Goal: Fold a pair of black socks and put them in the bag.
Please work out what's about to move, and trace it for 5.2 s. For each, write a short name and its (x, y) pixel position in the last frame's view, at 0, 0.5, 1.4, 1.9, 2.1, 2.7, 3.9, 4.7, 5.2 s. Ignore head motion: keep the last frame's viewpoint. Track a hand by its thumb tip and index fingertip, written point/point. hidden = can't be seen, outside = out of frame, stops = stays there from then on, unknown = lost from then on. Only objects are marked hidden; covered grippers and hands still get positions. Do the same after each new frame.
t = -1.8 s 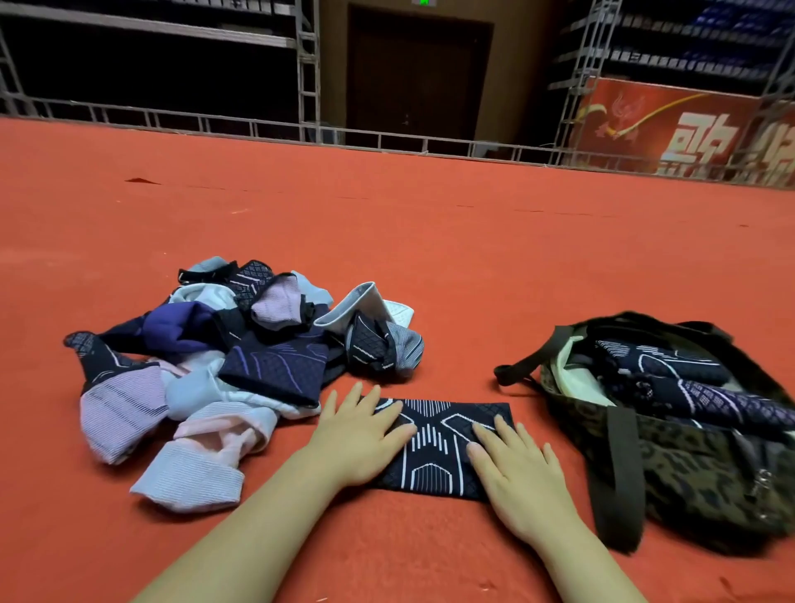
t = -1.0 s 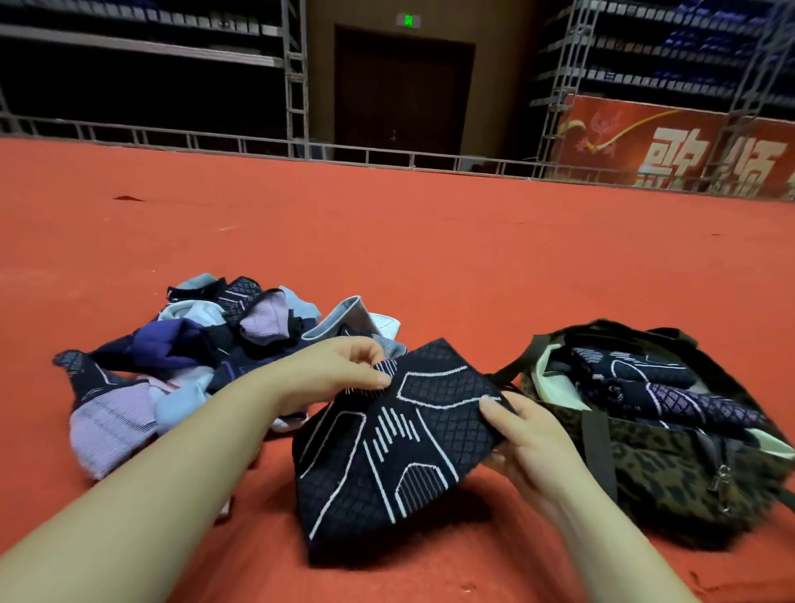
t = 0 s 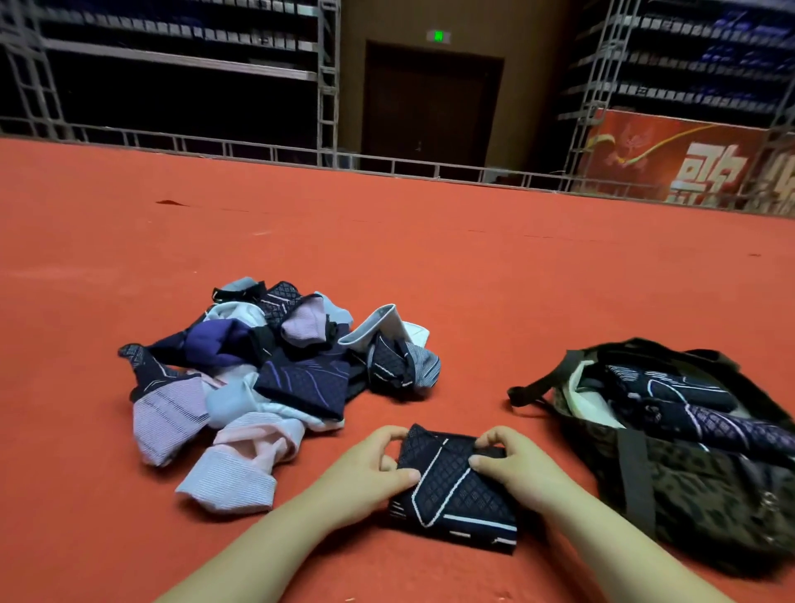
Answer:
black sock with white pattern: (455, 487) (456, 481) (456, 472) (449, 470) (468, 476) (663, 413) (635, 368) stops
green leopard-print bag: (689, 458) (689, 458) (689, 458) (689, 458) (689, 458) (689, 458) (654, 483) (668, 467) (651, 428)
left hand: (419, 472)/(420, 436) (438, 491)/(441, 447) (422, 447)/(426, 447) (426, 452)/(407, 439) (461, 453)/(440, 449) (621, 393)/(619, 371) (627, 344)/(607, 356) (607, 330)/(592, 314) (433, 387)/(439, 391)
right hand: (467, 463)/(474, 452) (467, 460)/(469, 443) (495, 485)/(504, 448) (482, 457)/(488, 463) (492, 459)/(497, 465) (715, 407)/(740, 377) (663, 371)/(632, 377) (657, 341)/(651, 359) (462, 379)/(471, 388)

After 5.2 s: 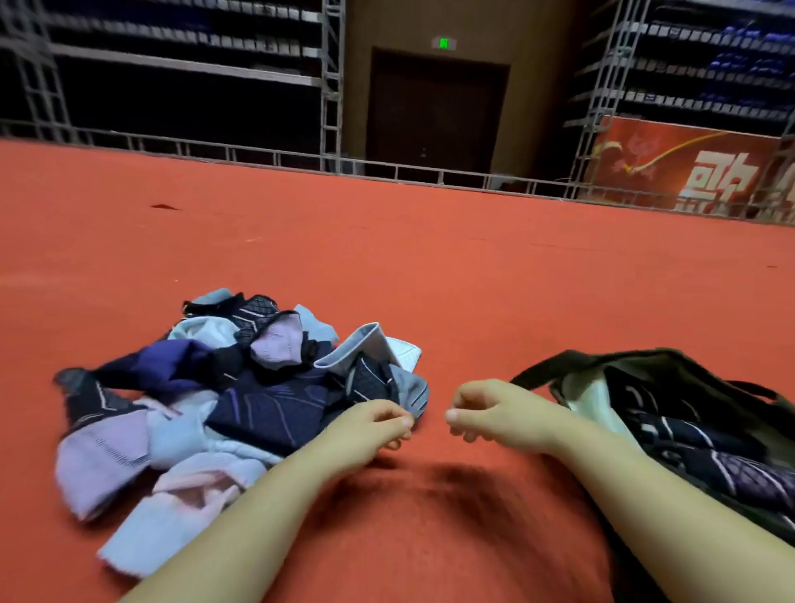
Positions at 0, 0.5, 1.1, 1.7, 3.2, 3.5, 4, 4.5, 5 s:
black sock with white pattern: (388, 385) (378, 388) (373, 445) (379, 421) (365, 433) (364, 461) (393, 426) (365, 447) (406, 343)
left hand: (409, 421)/(416, 427) (364, 421)/(370, 413) (384, 461)/(377, 439) (337, 397)/(334, 405) (328, 379)/(325, 399) (353, 414)/(366, 421) (306, 369)/(361, 391) (357, 422)/(325, 364) (389, 337)/(392, 276)
right hand: (442, 414)/(452, 424) (399, 376)/(405, 390) (421, 386)/(409, 388) (431, 389)/(420, 403) (392, 405)/(409, 419) (382, 442)/(386, 437) (427, 376)/(408, 367) (395, 406)/(413, 374) (442, 351)/(447, 318)

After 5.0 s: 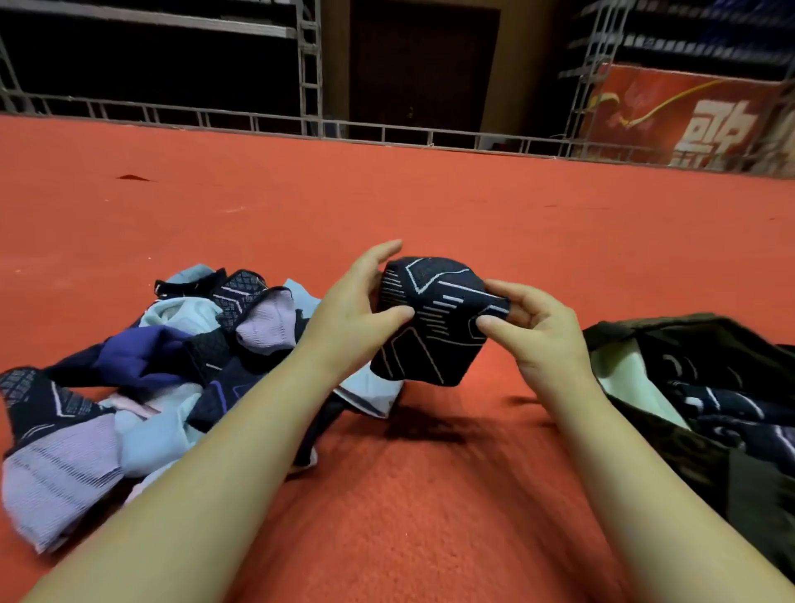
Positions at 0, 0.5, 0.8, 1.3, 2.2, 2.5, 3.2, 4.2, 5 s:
black sock with white pattern: (432, 320) (454, 505) (454, 511) (466, 527) (454, 536) (498, 518) outside (691, 344) (698, 364)
left hand: (411, 313)/(412, 237) (440, 588)/(450, 475) (436, 575)/(440, 502) (428, 526)/(415, 526) (430, 548)/(419, 521) (462, 479)/(467, 477) (775, 397)/(773, 367) (685, 319)/(673, 314) (688, 336)/(647, 340)
right hand: (472, 326)/(479, 287) (510, 576)/(501, 523) (498, 570)/(497, 520) (517, 531)/(514, 526) (481, 501)/(500, 526) (538, 510)/(556, 468) outside (716, 356)/(701, 309) (730, 343)/(726, 344)

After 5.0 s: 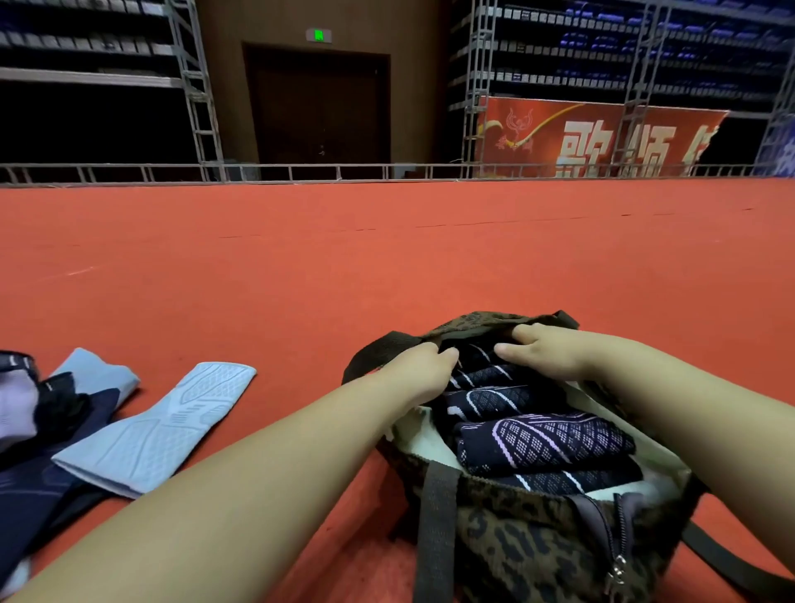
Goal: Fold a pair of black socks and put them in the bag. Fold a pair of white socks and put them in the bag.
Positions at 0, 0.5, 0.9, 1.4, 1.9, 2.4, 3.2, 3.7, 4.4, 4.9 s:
white patterned sock: (164, 426) (164, 426) (164, 426) (161, 421) (190, 472) (212, 471) (228, 483) (207, 488) (228, 531) (232, 546)
left hand: (452, 345)/(435, 353) (270, 459)/(271, 472) (97, 492)/(109, 498) (20, 480)/(47, 491) (49, 504)/(87, 447) (120, 488)/(134, 494) (151, 539)/(152, 481) (112, 491)/(101, 511) (125, 558)/(168, 504) (151, 566)/(168, 521)
right hand: (492, 345)/(504, 344) (326, 379)/(340, 399) (157, 498)/(160, 498) (150, 475)/(155, 484) (190, 447)/(183, 478) (195, 450)/(207, 418) (208, 447)/(216, 419) (170, 512)/(169, 522) (183, 491)/(205, 500) (171, 527)/(206, 519)

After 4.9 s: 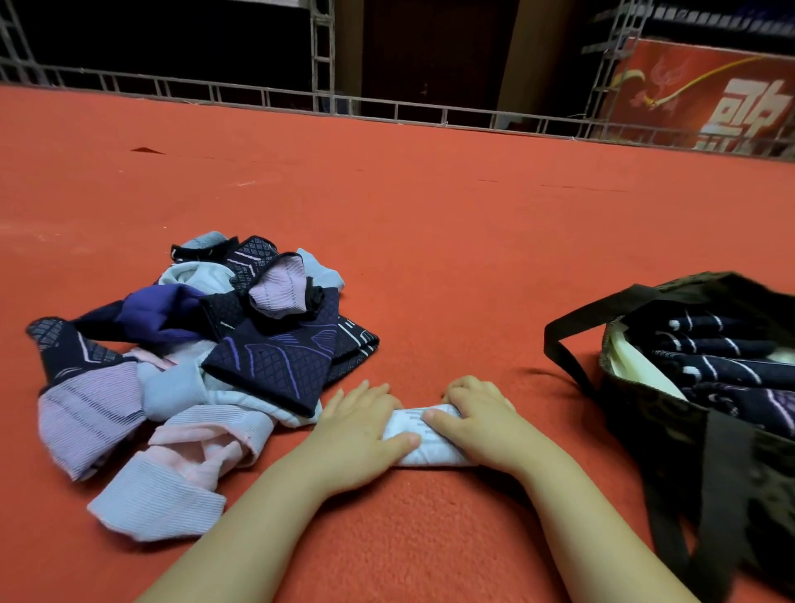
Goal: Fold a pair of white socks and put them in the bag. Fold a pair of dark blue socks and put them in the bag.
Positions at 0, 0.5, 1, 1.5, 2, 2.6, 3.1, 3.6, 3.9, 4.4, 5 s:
white patterned sock: (426, 436) (566, 418) outside (766, 366) (782, 361) stops
dark blue sock with purple lines: (276, 357) (276, 357) (276, 357) (276, 357) (276, 357) (276, 357) (331, 341) (455, 469) (456, 468) (443, 276) (420, 485)
left hand: (414, 432)/(408, 402) (533, 386)/(501, 340) (792, 342)/(780, 311) (756, 357)/(729, 366) (626, 321)/(630, 347) (308, 361)/(318, 373) (245, 328)/(256, 333) (419, 419)/(391, 386) (410, 384)/(396, 368) (409, 196)/(410, 206) (363, 478)/(357, 476)
right hand: (424, 406)/(436, 409) (574, 408)/(598, 373) outside (791, 363)/(755, 377) (676, 320)/(660, 309) (352, 370)/(351, 375) (365, 293)/(376, 281) (517, 499)/(512, 476) (472, 375)/(490, 388) (509, 211)/(513, 222) (485, 491)/(502, 490)

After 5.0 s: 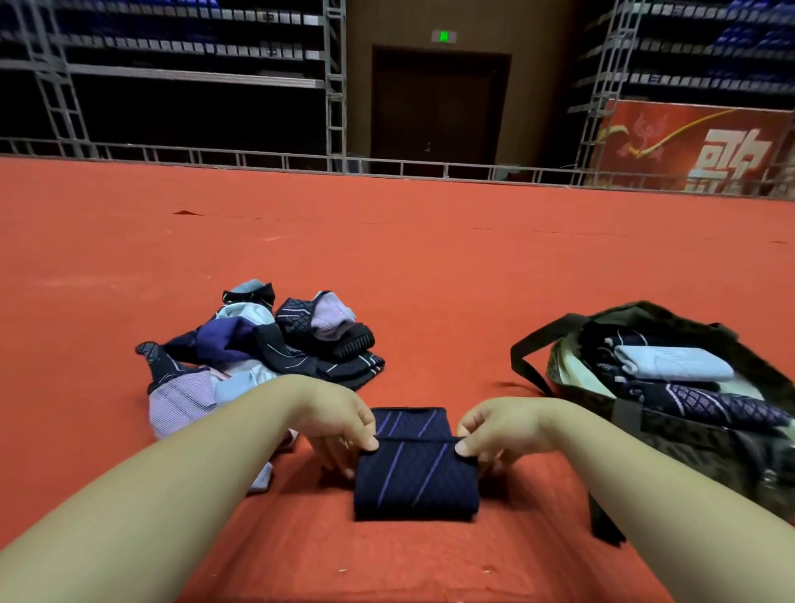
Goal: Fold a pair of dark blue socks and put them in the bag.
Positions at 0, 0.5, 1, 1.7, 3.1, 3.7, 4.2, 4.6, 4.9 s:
dark blue sock with purple lines: (415, 466) (415, 442) (415, 438) (415, 444) (416, 447) (503, 432) (730, 419) (695, 391) (684, 405)
left hand: (370, 448)/(366, 443) (377, 408)/(366, 408) (402, 449)/(407, 424) (392, 493)/(408, 437) (386, 420)/(371, 432) (485, 398)/(477, 378) (715, 378)/(685, 364) (758, 459)/(713, 460) (752, 456)/(724, 473)
right hand: (458, 456)/(468, 452) (436, 414)/(462, 419) (436, 416)/(439, 420) (448, 438)/(437, 439) (447, 419)/(456, 431) (532, 418)/(536, 407) (778, 407)/(775, 419) (754, 378)/(745, 395) (738, 392)/(726, 407)

